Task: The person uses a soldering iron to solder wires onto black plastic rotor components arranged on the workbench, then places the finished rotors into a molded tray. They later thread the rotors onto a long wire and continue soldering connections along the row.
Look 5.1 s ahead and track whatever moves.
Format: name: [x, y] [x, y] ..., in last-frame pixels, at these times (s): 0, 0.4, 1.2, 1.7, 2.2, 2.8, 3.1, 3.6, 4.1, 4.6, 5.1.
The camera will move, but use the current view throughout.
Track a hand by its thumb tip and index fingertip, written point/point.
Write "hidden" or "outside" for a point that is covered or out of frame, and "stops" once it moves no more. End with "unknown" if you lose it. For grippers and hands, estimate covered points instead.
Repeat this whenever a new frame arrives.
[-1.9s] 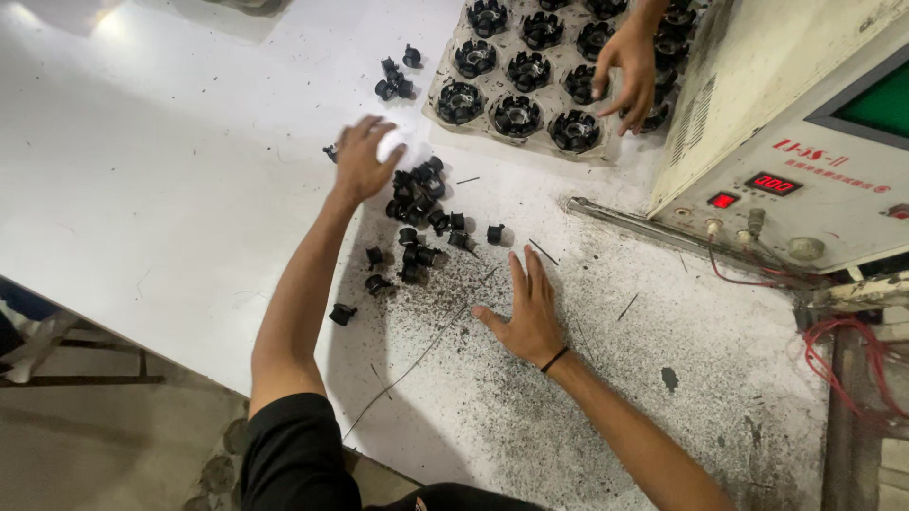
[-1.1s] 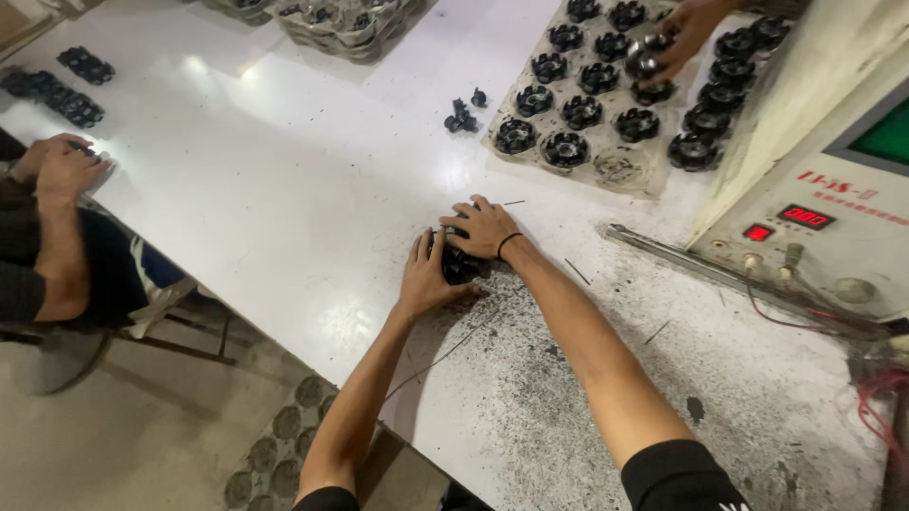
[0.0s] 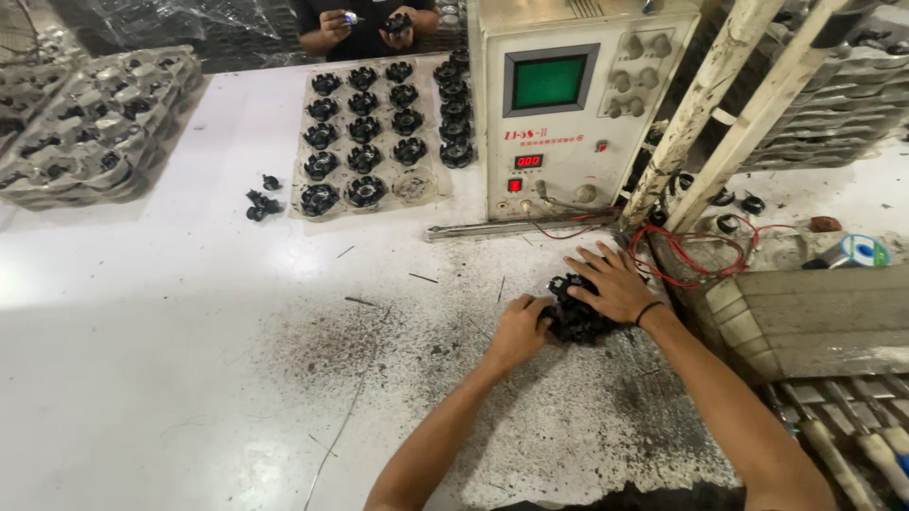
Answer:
pile of black plastic components: [579, 309] [599, 293] stops
black plastic component: hidden [553, 323] [560, 349] [530, 372] [522, 343] [519, 344] [514, 341] [513, 339] [517, 339] [512, 338] [510, 333]
black plastic component: hidden hidden [559, 337] [559, 337] [556, 335] [532, 369] [519, 354] [511, 351] [539, 348] [528, 361] [509, 361]
left hand: [555, 318]/[552, 298] [508, 332]/[520, 320] [519, 326]/[522, 315] [520, 332]/[527, 317] [521, 340]/[532, 312] [512, 343]/[526, 325] [505, 342]/[520, 327] [507, 338]/[525, 317] [514, 356]/[519, 323] [512, 354]/[522, 317] [511, 352]/[525, 315]
right hand: [567, 291]/[564, 256] [557, 330]/[557, 316] [561, 368]/[551, 351] [534, 376]/[533, 366] [557, 355]/[557, 338] [529, 375]/[529, 366] [517, 361]/[527, 357] [519, 351]/[532, 353] [550, 353]/[543, 337] [536, 377]/[531, 356] [516, 370]/[526, 365]

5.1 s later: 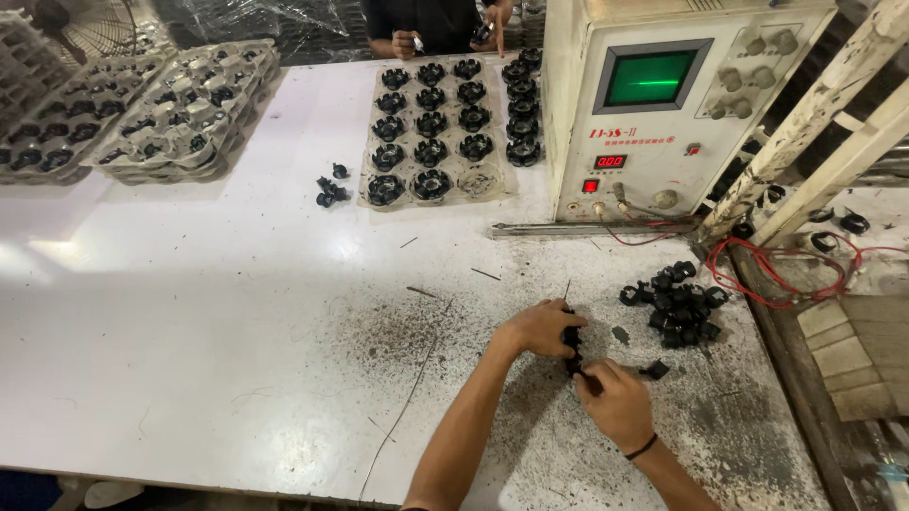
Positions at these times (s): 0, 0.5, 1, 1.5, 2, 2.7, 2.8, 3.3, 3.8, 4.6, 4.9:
black plastic component: [655, 370] [645, 375] [607, 402] [576, 387] [575, 383] [574, 371] stops
black plastic component: hidden hidden hidden hidden [671, 340] [653, 321] [649, 325] [631, 396] [577, 406] stops
left hand: [571, 358]/[587, 321] [572, 381]/[591, 318] [569, 377]/[587, 320] [571, 379]/[587, 323] [571, 379]/[588, 322] [573, 396]/[596, 315] [572, 395]/[595, 316] [571, 386]/[572, 379] [568, 385]/[571, 378] [573, 407]/[573, 395] [570, 416]/[574, 398]
right hand: [577, 377]/[587, 372] [639, 393]/[633, 368] [596, 415]/[601, 388] [575, 399]/[586, 394] [574, 397]/[586, 397] [652, 354]/[647, 327] [646, 353]/[641, 329] [622, 403]/[629, 392] [581, 419]/[586, 416] [594, 348]/[598, 324] [608, 350]/[611, 340]

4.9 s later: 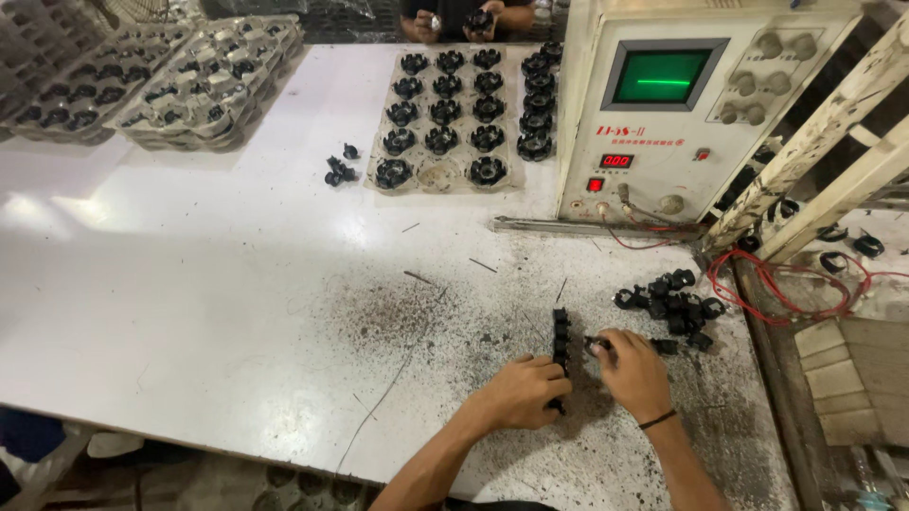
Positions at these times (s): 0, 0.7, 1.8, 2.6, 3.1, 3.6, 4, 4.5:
black plastic component: [596, 345] [590, 352] [592, 358] [594, 360] [600, 416] [557, 428] stops
black plastic component: [663, 346] [663, 346] [663, 346] [663, 346] [663, 346] [663, 346] [663, 346] [630, 384]
left hand: [552, 412]/[558, 395] [555, 409]/[557, 397] [553, 406]/[557, 398] [553, 407]/[555, 399] [549, 404]/[554, 400] [547, 401]/[551, 400] [554, 400]/[556, 399] [553, 424]/[555, 420]
right hand: [599, 351]/[603, 342] [591, 365]/[593, 340] [588, 364]/[595, 346] [589, 364]/[594, 347] [601, 425]/[600, 411] [565, 440]/[572, 434] [601, 384]/[607, 378] [626, 391]/[637, 371]

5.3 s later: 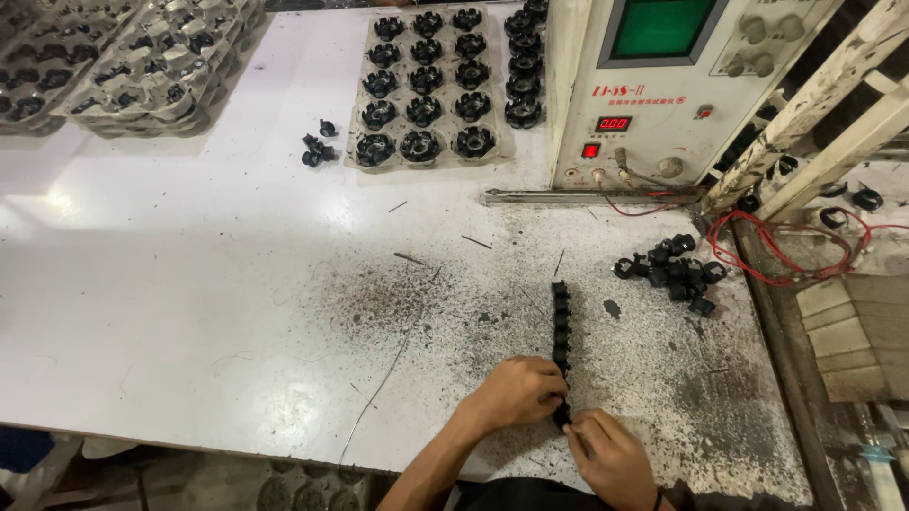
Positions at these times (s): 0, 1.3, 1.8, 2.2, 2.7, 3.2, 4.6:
black plastic component: [679, 291] [648, 310] [647, 310] [648, 315] [583, 296] [584, 292] [583, 280]
left hand: [554, 401]/[558, 393] [569, 275]/[571, 262] [574, 284]/[576, 277] [562, 282]/[568, 270] [560, 290]/[572, 279] [582, 294]/[591, 283] [561, 288]/[570, 264]
right hand: [564, 432]/[576, 432] [643, 323]/[643, 295] [648, 332]/[640, 303] [652, 335]/[642, 309] [588, 305]/[592, 298] [621, 306]/[619, 293] [585, 281]/[591, 276]

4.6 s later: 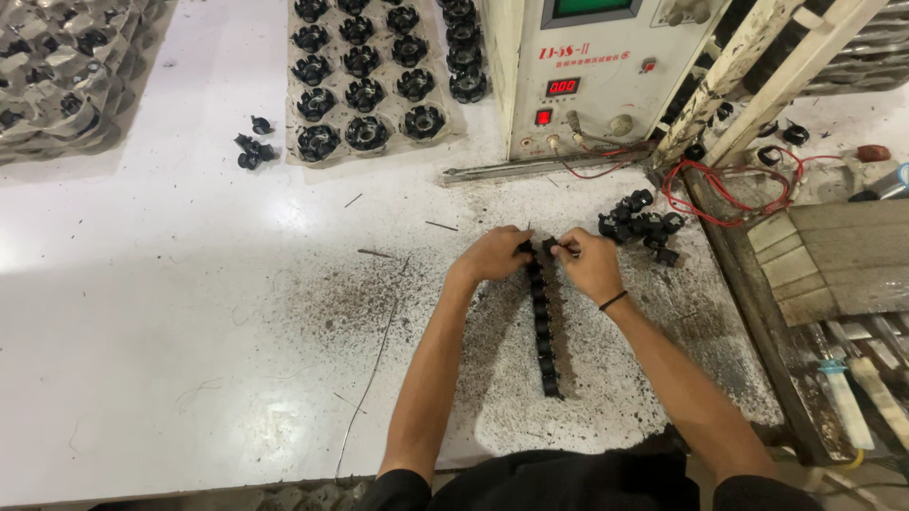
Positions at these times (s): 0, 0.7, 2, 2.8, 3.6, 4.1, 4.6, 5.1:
black plastic component: [609, 226] [603, 226] [575, 274] [586, 266] [562, 279] [561, 273] stops
black plastic component: hidden hidden hidden hidden hidden hidden [630, 244] [615, 277]
left hand: [531, 258]/[535, 233] [529, 260]/[534, 235] [554, 253]/[570, 246] [555, 271]/[571, 253] [556, 270]/[571, 255] [562, 280]/[576, 247] [557, 289]/[573, 252] [562, 289]/[570, 252]
right hand: [553, 248]/[558, 242] [596, 242]/[593, 228] [564, 274]/[575, 270] [583, 273]/[589, 252] [568, 285]/[576, 289] [600, 263]/[601, 250] [617, 263]/[615, 236] [617, 289]/[614, 266]

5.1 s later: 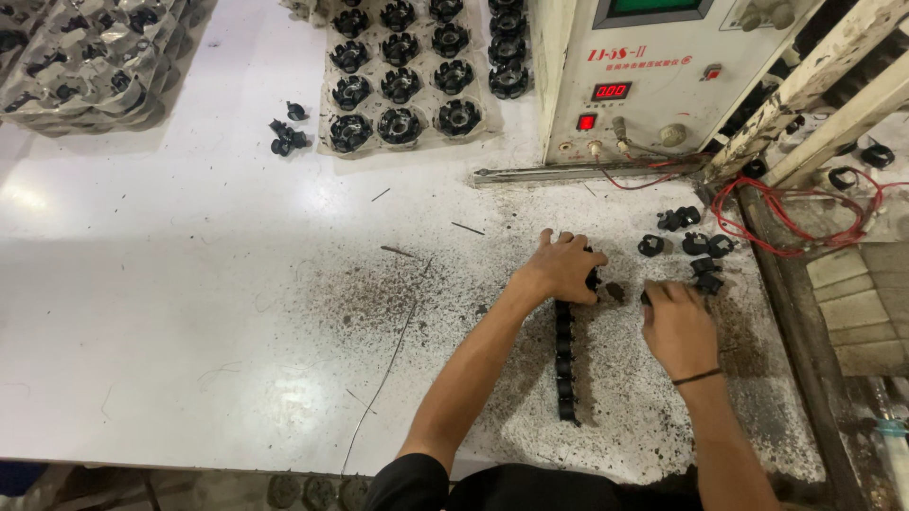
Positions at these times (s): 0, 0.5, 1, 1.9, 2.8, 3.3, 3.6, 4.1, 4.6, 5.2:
black plastic component: [592, 281] [590, 278] [591, 284] [593, 293] [592, 293] [596, 306] stops
black plastic component: [649, 297] [589, 309] [594, 303] [595, 308] [592, 307] [596, 320] stops
black plastic component: [650, 246] [650, 246] [650, 246] [632, 336] [591, 334] stops
black plastic component: hidden hidden hidden [689, 245] [690, 247] [633, 336] [597, 354] stops
black plastic component: hidden hidden hidden hidden hidden [669, 288] [669, 288] [669, 288] [636, 260] [641, 335]
left hand: [589, 304]/[602, 265] [584, 298]/[602, 267] [591, 317]/[612, 257] [589, 326]/[614, 263] [585, 330]/[606, 267] [587, 345]/[621, 258] [586, 345]/[616, 263] [587, 343]/[615, 267] [588, 342]/[608, 271] [583, 337]/[609, 257]
right hand: [650, 309]/[649, 284] [595, 314]/[601, 313] [659, 269]/[657, 238] [630, 343]/[629, 331] [658, 279]/[667, 265] [642, 347]/[635, 336] [595, 363]/[603, 359] [596, 358]/[606, 361] [629, 261]/[629, 245] [644, 349]/[643, 331]

